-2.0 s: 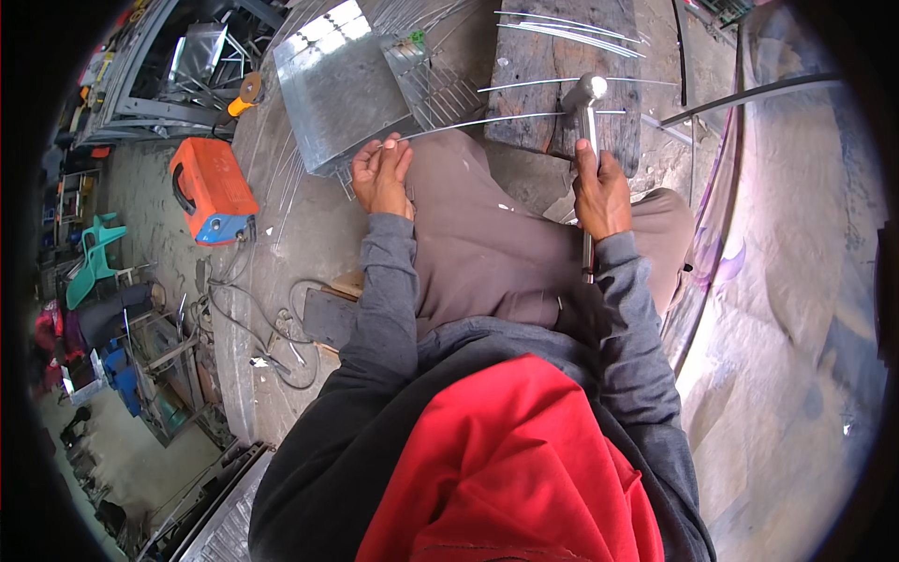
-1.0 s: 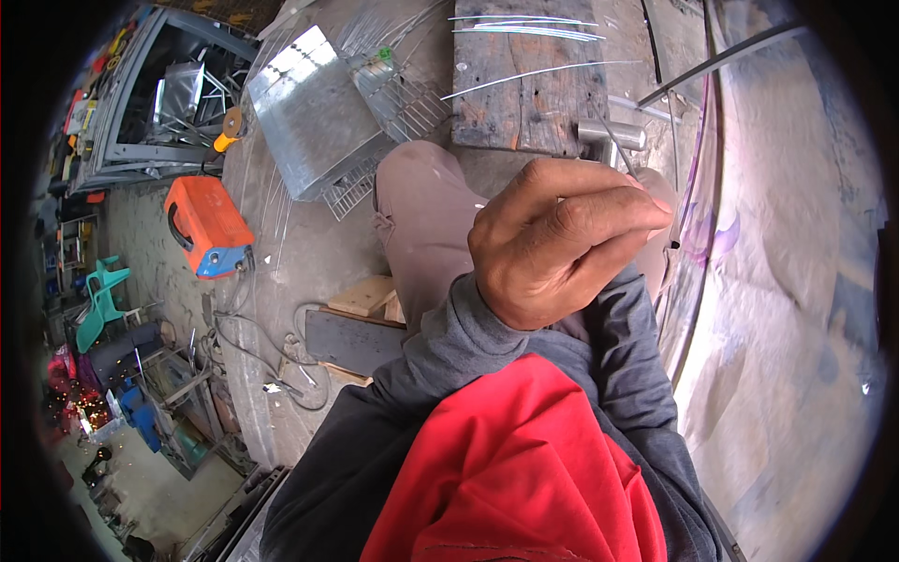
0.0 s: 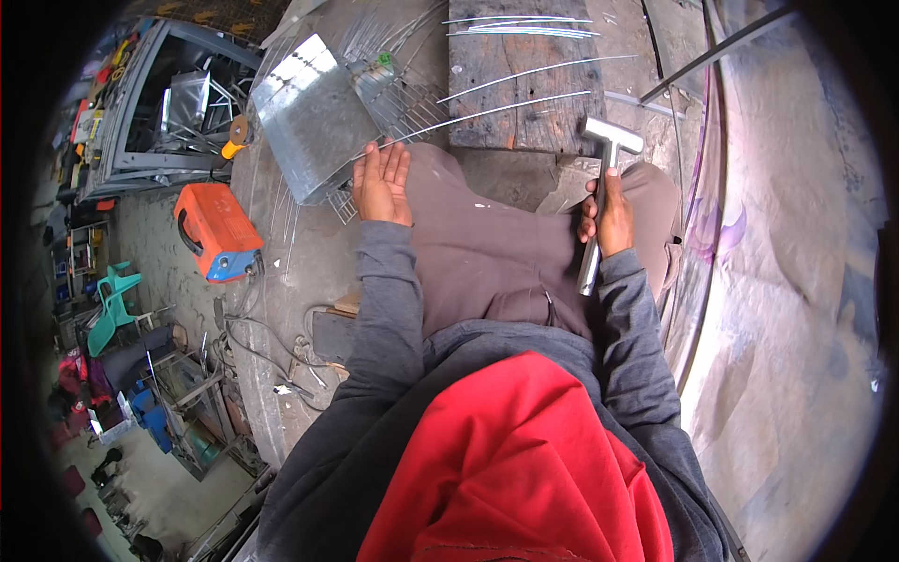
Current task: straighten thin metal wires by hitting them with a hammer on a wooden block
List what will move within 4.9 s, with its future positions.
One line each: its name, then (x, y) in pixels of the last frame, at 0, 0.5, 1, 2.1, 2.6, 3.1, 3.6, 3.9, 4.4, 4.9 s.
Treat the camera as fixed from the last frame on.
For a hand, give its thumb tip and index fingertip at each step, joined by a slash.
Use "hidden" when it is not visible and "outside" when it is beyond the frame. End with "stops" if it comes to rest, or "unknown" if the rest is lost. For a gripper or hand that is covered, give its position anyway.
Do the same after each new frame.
steel T-shaped hammer: (605, 180) (602, 179) (603, 179) (602, 137) (592, 143) (588, 142) (566, 146) (567, 154) (575, 150) (567, 153)
thin metal wire: (468, 118) (505, 120) (513, 121) (511, 122) (513, 121) stops
left hand: (371, 149)/(372, 145) (416, 147)/(418, 146) (422, 148)/(422, 147) (428, 145)/(427, 147) (433, 142)/(433, 147) (447, 138)/(445, 141) (454, 136)/(452, 140) (439, 142)/(438, 147) (426, 148)/(429, 151) (430, 145)/(428, 148)
right hand: (616, 169)/(588, 190) (614, 168)/(588, 188) (614, 167)/(587, 187) (592, 140)/(600, 154) (586, 151)/(587, 159) (577, 146)/(583, 161) (557, 154)/(571, 167) (561, 162)/(569, 173) (567, 156)/(577, 163) (560, 161)/(572, 167)

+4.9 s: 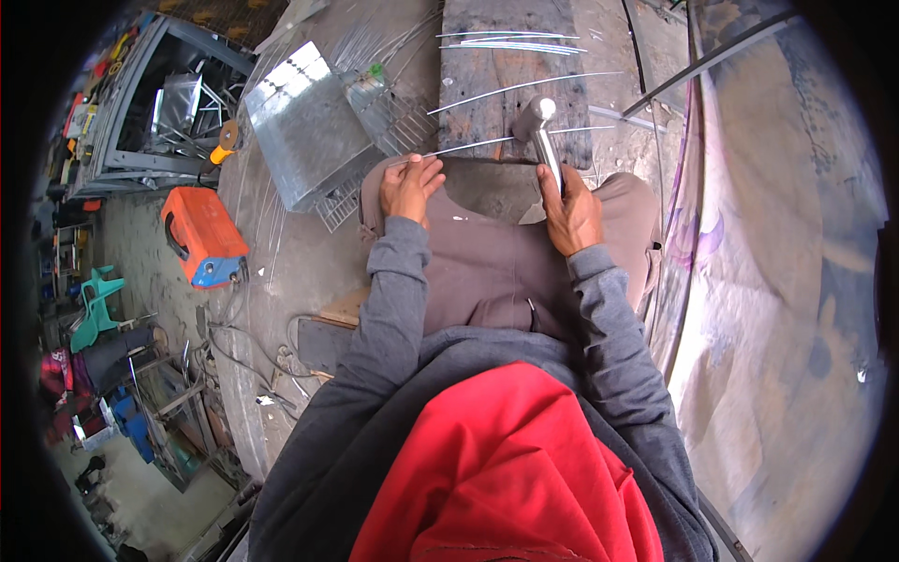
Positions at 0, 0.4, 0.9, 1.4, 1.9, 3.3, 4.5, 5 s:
steel T-shaped hammer: (551, 164) (564, 198) (565, 195) (576, 155) (579, 155) (592, 167) (587, 165) (601, 158)
thin metal wire: (503, 139) (496, 133) (497, 136) (496, 137) (492, 137) stops
left hand: (418, 156)/(415, 159) (408, 155)/(409, 161) (409, 156)/(409, 163) (406, 159)/(412, 163) (400, 159)/(400, 165) stops
right hand: (544, 172)/(555, 179) (554, 205)/(562, 210) (557, 200)/(557, 213) (569, 158)/(569, 177) (576, 155)/(575, 175) (590, 169)/(583, 193) (581, 167)/(583, 189) (595, 161)/(589, 184)

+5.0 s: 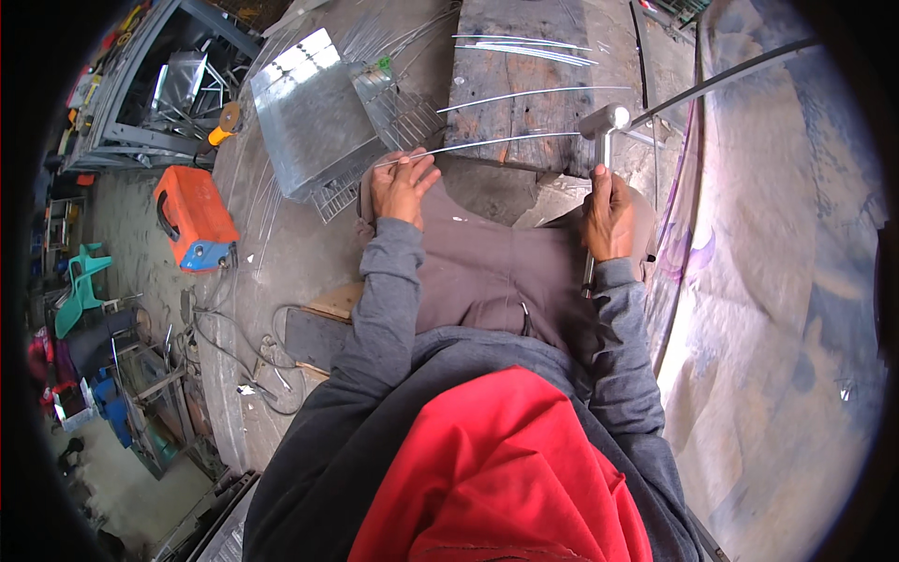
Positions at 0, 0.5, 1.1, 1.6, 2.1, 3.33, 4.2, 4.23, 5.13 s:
steel T-shaped hammer: (604, 169) (577, 162) (603, 173) (596, 165) (579, 167) (586, 184) (591, 183) (590, 183) (587, 164)
right hand: (598, 170)/(590, 192) (573, 165)/(574, 188) (601, 173)/(592, 195) (592, 166)/(586, 190) (577, 169)/(575, 188) (583, 188)/(577, 208) (590, 187)/(578, 211) (588, 186)/(579, 208) (579, 168)/(576, 182)

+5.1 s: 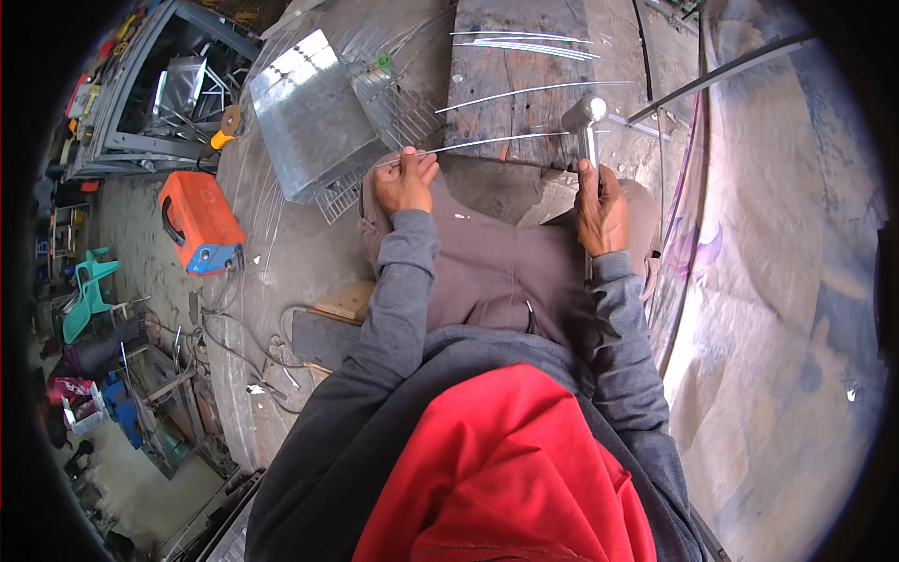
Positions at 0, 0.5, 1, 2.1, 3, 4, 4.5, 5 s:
steel T-shaped hammer: (591, 162) (585, 166) (593, 194) (596, 178) (576, 151) (539, 151) (541, 151) (556, 151)
thin metal wire: (487, 140) (487, 144) (487, 133) (458, 134) stops
left hand: (409, 148)/(412, 154) (406, 149)/(403, 157) (449, 135)/(405, 139) (412, 136)/(409, 141) (415, 132)/(417, 142) stops
right hand: (583, 166)/(581, 179) (580, 173)/(578, 188) (587, 197)/(582, 215) (593, 177)/(585, 204) (569, 151)/(573, 173) (531, 155)/(537, 174) (534, 156)/(540, 175) (550, 158)/(557, 177)

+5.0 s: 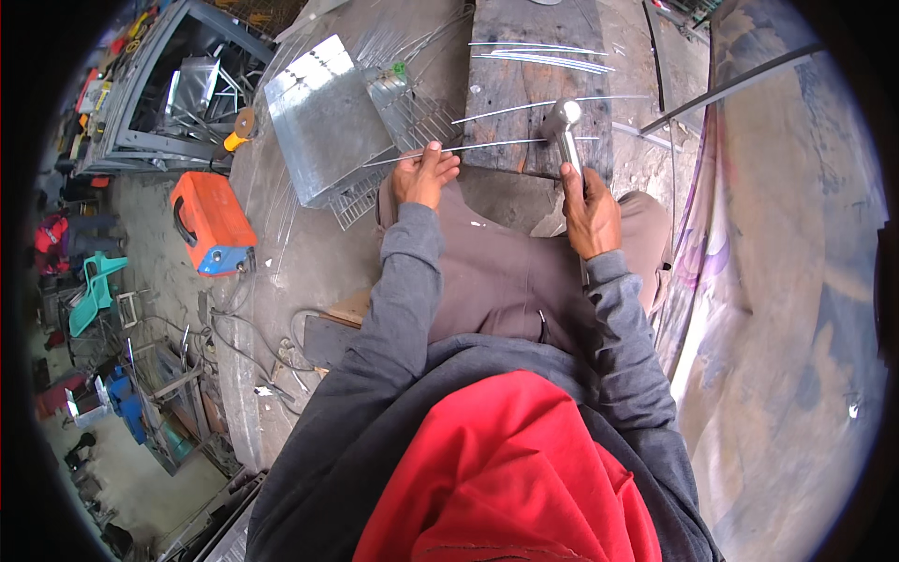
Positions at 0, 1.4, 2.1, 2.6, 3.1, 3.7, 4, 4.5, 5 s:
steel T-shaped hammer: (572, 163) (625, 187) (616, 218) (612, 216) (615, 218) (615, 226) (625, 194) (629, 187) (632, 176)
thin metal wire: (480, 145) (644, 213) (597, 158) (470, 46) (568, 175) (617, 232) (640, 246) (650, 239) (668, 236)
left hand: (436, 142)/(434, 149) (641, 223)/(633, 203) (618, 161)/(603, 146) (579, 116)/(574, 114) (525, 237)/(527, 218) (620, 256)/(638, 204) (631, 245)/(662, 213) (654, 240)/(646, 216) (675, 236)/(663, 222)
right hand: (566, 170)/(571, 188) (622, 213)/(597, 222) (627, 211)/(598, 221) (621, 209)/(591, 220) (628, 210)/(596, 219) (629, 211)/(597, 218) (630, 213)/(598, 219) (629, 214)/(598, 230) (623, 211)/(597, 228)

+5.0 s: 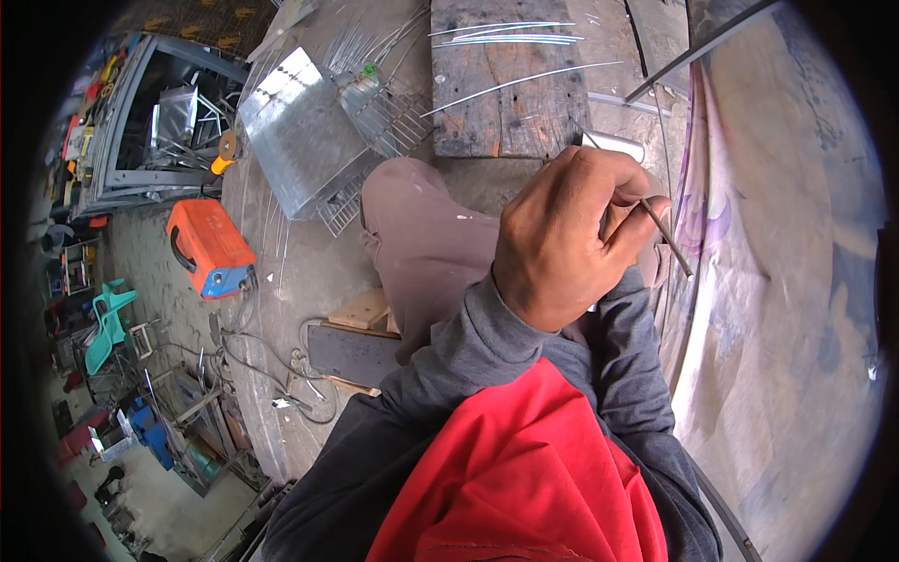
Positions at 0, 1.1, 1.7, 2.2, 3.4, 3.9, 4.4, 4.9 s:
steel T-shaped hammer: (614, 146) (602, 192) (596, 166) (586, 152) (578, 144) (584, 145) (583, 145) (582, 153)
thin metal wire: (643, 204) (446, 140) stops
left hand: (652, 202)/(633, 189) (371, 162)/(358, 165) (377, 160)/(369, 160) (381, 160)/(372, 161) (381, 160)/(371, 162) (381, 162)/(370, 163) stops
right hand: (608, 184)/(585, 205) (618, 179)/(586, 192) (591, 168)/(583, 179) (581, 154)/(585, 159) (569, 151)/(579, 154) (577, 150)/(579, 163) stops

